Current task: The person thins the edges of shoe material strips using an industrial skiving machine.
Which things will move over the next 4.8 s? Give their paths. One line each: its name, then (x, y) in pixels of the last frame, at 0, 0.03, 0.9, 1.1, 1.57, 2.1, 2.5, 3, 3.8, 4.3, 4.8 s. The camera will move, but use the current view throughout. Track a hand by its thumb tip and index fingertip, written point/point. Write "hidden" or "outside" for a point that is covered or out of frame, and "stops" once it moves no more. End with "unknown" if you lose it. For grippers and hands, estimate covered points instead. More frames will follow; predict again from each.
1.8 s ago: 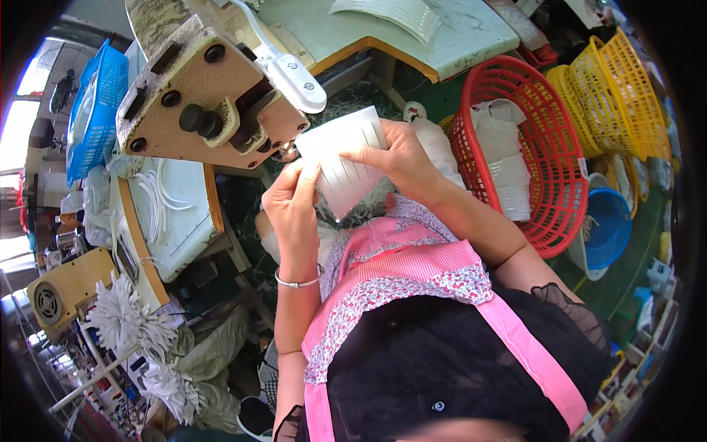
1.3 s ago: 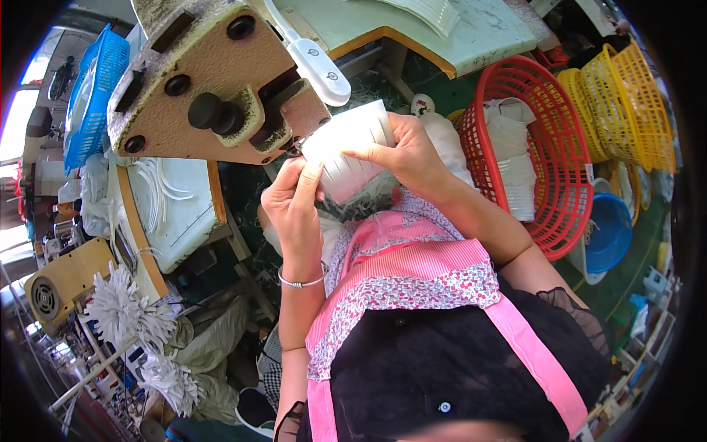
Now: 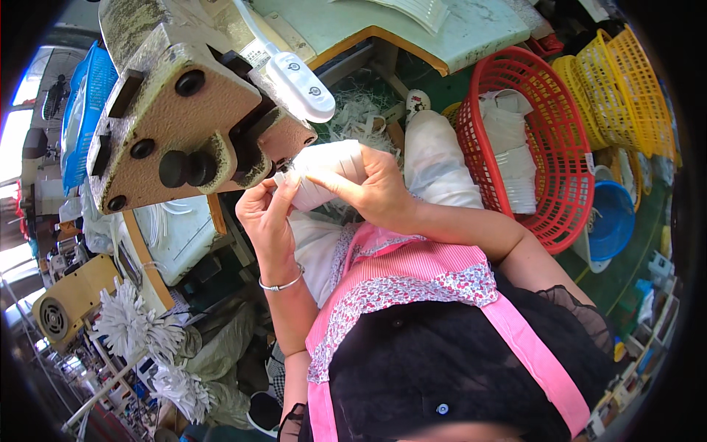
white ribbed sheet of shoe material strips: (326, 171) (326, 171) (310, 181) (312, 188) (311, 186) (314, 186) (297, 195) (295, 198) (348, 172) (361, 158) (356, 149)
left hand: (291, 179)/(287, 174) (291, 178)/(287, 174) (283, 179)/(283, 181) (286, 180)/(286, 176) (281, 181)/(279, 177) (287, 179)/(283, 176) (276, 182)/(271, 181) (270, 183)/(270, 180) (293, 178)/(293, 172) (281, 184)/(284, 180) (274, 183)/(279, 183)
right hand: (318, 176)/(316, 159) (318, 176)/(316, 159) (313, 174)/(308, 167) (314, 174)/(312, 167) (317, 167)/(316, 160) (314, 160)/(315, 155) (309, 169)/(306, 165) (304, 172)/(307, 170) (392, 153)/(379, 137) (416, 104)/(395, 92) (407, 92)/(406, 76)

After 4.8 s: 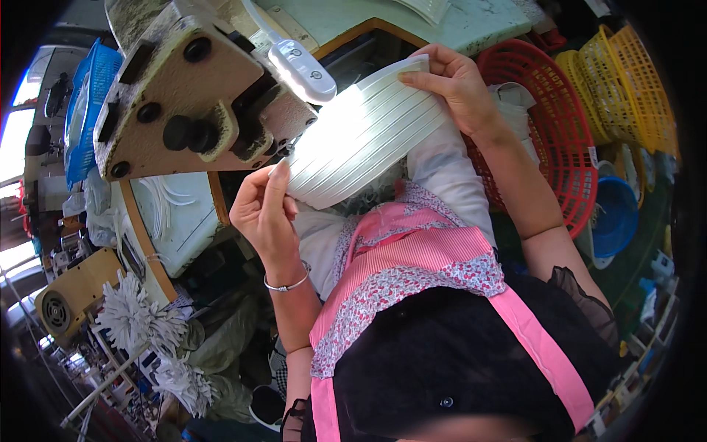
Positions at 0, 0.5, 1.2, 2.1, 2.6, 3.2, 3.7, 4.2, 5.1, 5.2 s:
white ribbed sheet of shoe material strips: (359, 135) (341, 144) (328, 157) (306, 186) (328, 166) (336, 156) (333, 155) (332, 154) (311, 179) (308, 181)
left hand: (277, 169)/(282, 169) (267, 185)/(267, 184) (262, 185)/(264, 189) (269, 204)/(268, 193) (301, 167)/(299, 165) (304, 164)/(307, 163) (302, 165)/(307, 165) (294, 165)/(297, 163) (276, 170)/(281, 175) (275, 169)/(280, 175)
right hand: (409, 79)/(408, 64) (376, 95)/(378, 79) (354, 118)/(352, 102) (306, 163)/(315, 157) (343, 152)/(336, 148) (350, 155)/(344, 145) (348, 153)/(348, 148) (337, 152)/(337, 146) (314, 160)/(313, 153) (315, 160)/(315, 155)

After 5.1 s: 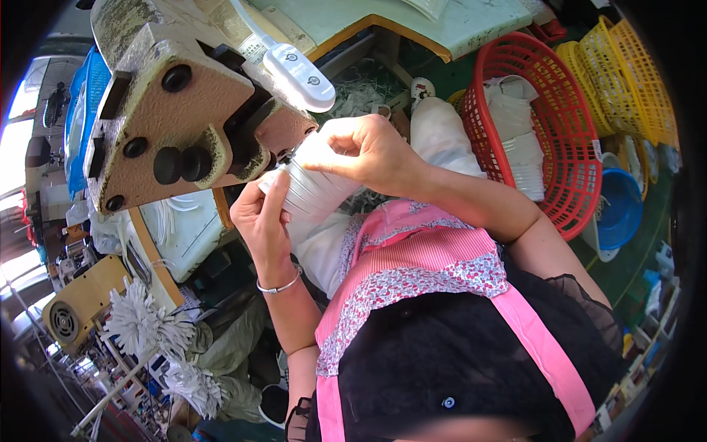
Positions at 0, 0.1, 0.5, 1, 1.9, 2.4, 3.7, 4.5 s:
white ribbed sheet of shoe material strips: (313, 185) (311, 186) (301, 200) (321, 198) (369, 135) (353, 135) (280, 220) (384, 139)
left hand: (277, 177)/(283, 181) (276, 175)/(282, 181) (264, 183)/(269, 187) (289, 173)/(289, 166) (302, 165)/(307, 163) (269, 191)/(279, 190) (227, 257)/(233, 254) (309, 163)/(306, 157)
right hand: (316, 165)/(314, 158) (316, 166)/(316, 159) (306, 173)/(311, 173) (308, 172)/(324, 162) (426, 95)/(412, 84) (396, 86)/(387, 74) (298, 185)/(298, 183) (456, 98)/(450, 92)

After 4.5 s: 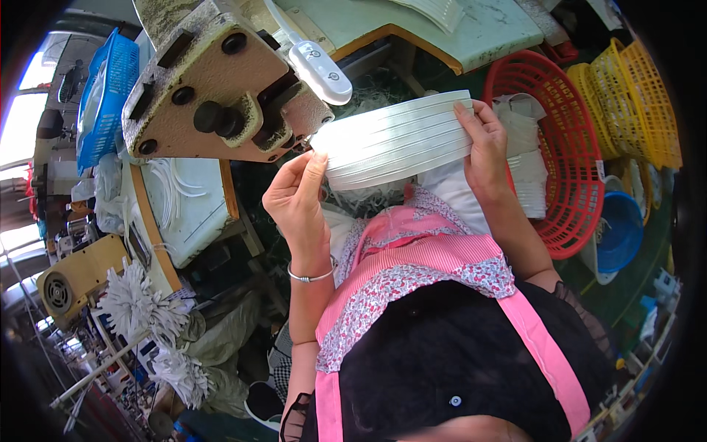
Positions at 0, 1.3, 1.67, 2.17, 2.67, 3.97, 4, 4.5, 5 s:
white ribbed sheet of shoe material strips: (392, 140) (365, 190) (361, 190) (351, 196) (380, 173) (380, 131) (381, 131) (375, 134) (349, 151)
left hand: (320, 156)/(317, 151) (313, 158)/(303, 161) (311, 155)/(299, 158) (305, 163)/(289, 167) (310, 162)/(303, 161) (292, 165)/(294, 165) (291, 166)/(292, 167) (283, 165)/(291, 163) (252, 174)/(265, 173)
right hand: (463, 107)/(458, 101) (421, 212)/(428, 205) (420, 220)/(425, 212) (414, 222)/(420, 216) (441, 165)/(440, 153) (440, 93)/(440, 81) (437, 93)/(438, 82) (423, 97)/(425, 89) (394, 115)/(397, 108)

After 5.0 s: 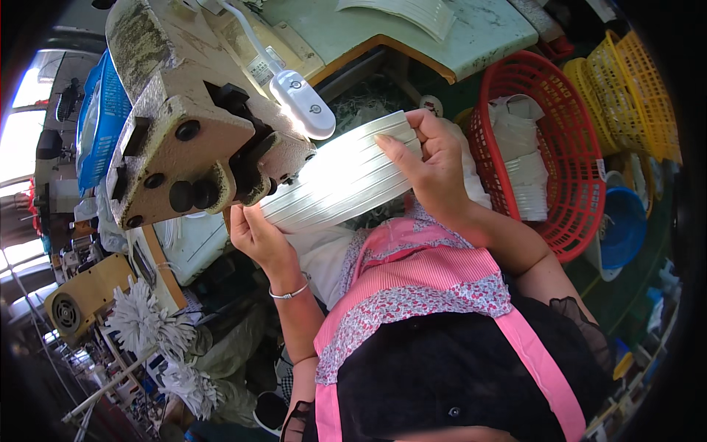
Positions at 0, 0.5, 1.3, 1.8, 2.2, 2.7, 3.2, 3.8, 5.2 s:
white ribbed sheet of shoe material strips: (342, 177) (293, 208) (392, 177) (384, 161) (381, 161) (362, 158) (349, 165) (303, 196) (383, 155)
bunch of narrow white strips: hidden hidden (302, 206) (288, 200) (276, 206) (258, 209) (246, 208) (213, 227) (285, 202)
left hand: (248, 201)/(261, 199) (215, 221)/(228, 222) (322, 206)/(329, 198) (318, 186)/(319, 183) (306, 186)/(308, 184) (269, 194)/(283, 194) (259, 195)/(268, 189) (221, 209)/(232, 211) (312, 185)/(322, 189)
right hand: (385, 141)/(388, 131) (332, 179)/(329, 177) (457, 130)/(450, 122) (455, 120)/(448, 112) (442, 135)/(444, 116) (411, 126)/(412, 104) (392, 136)/(395, 113) (339, 176)/(339, 176) (453, 115)/(441, 111)

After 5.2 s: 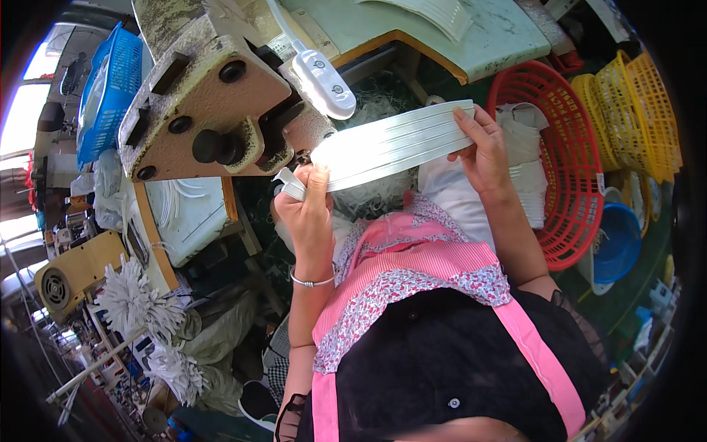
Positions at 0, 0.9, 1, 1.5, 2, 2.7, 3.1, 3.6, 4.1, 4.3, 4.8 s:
white ribbed sheet of shoe material strips: (392, 145) (369, 141) (371, 140) (342, 156) (274, 195) (402, 158) (380, 138) (378, 139) (362, 139) (354, 142) (322, 164)
bunch of narrow white strips: (291, 183) (291, 193) (272, 180) (233, 196) (204, 229) (298, 192) (289, 185) (272, 191) (255, 191) (257, 187) (217, 201)
left hand: (320, 168)/(329, 173) (275, 168)/(294, 180) (284, 164)/(298, 174) (252, 181)/(257, 182) (213, 210)/(222, 205) (333, 185)/(329, 178) (329, 166)/(325, 162) (313, 168)/(309, 165) (268, 177)/(284, 174) (263, 171)/(284, 164) (237, 183)/(244, 180)
right hand: (463, 113)/(451, 108) (419, 110)/(416, 99) (420, 113)/(416, 103) (397, 137)/(389, 137) (307, 182)/(302, 182) (464, 132)/(439, 129) (398, 143)/(385, 137) (385, 148)/(375, 144) (339, 168)/(334, 153) (325, 174)/(321, 161) (375, 153)/(361, 155)

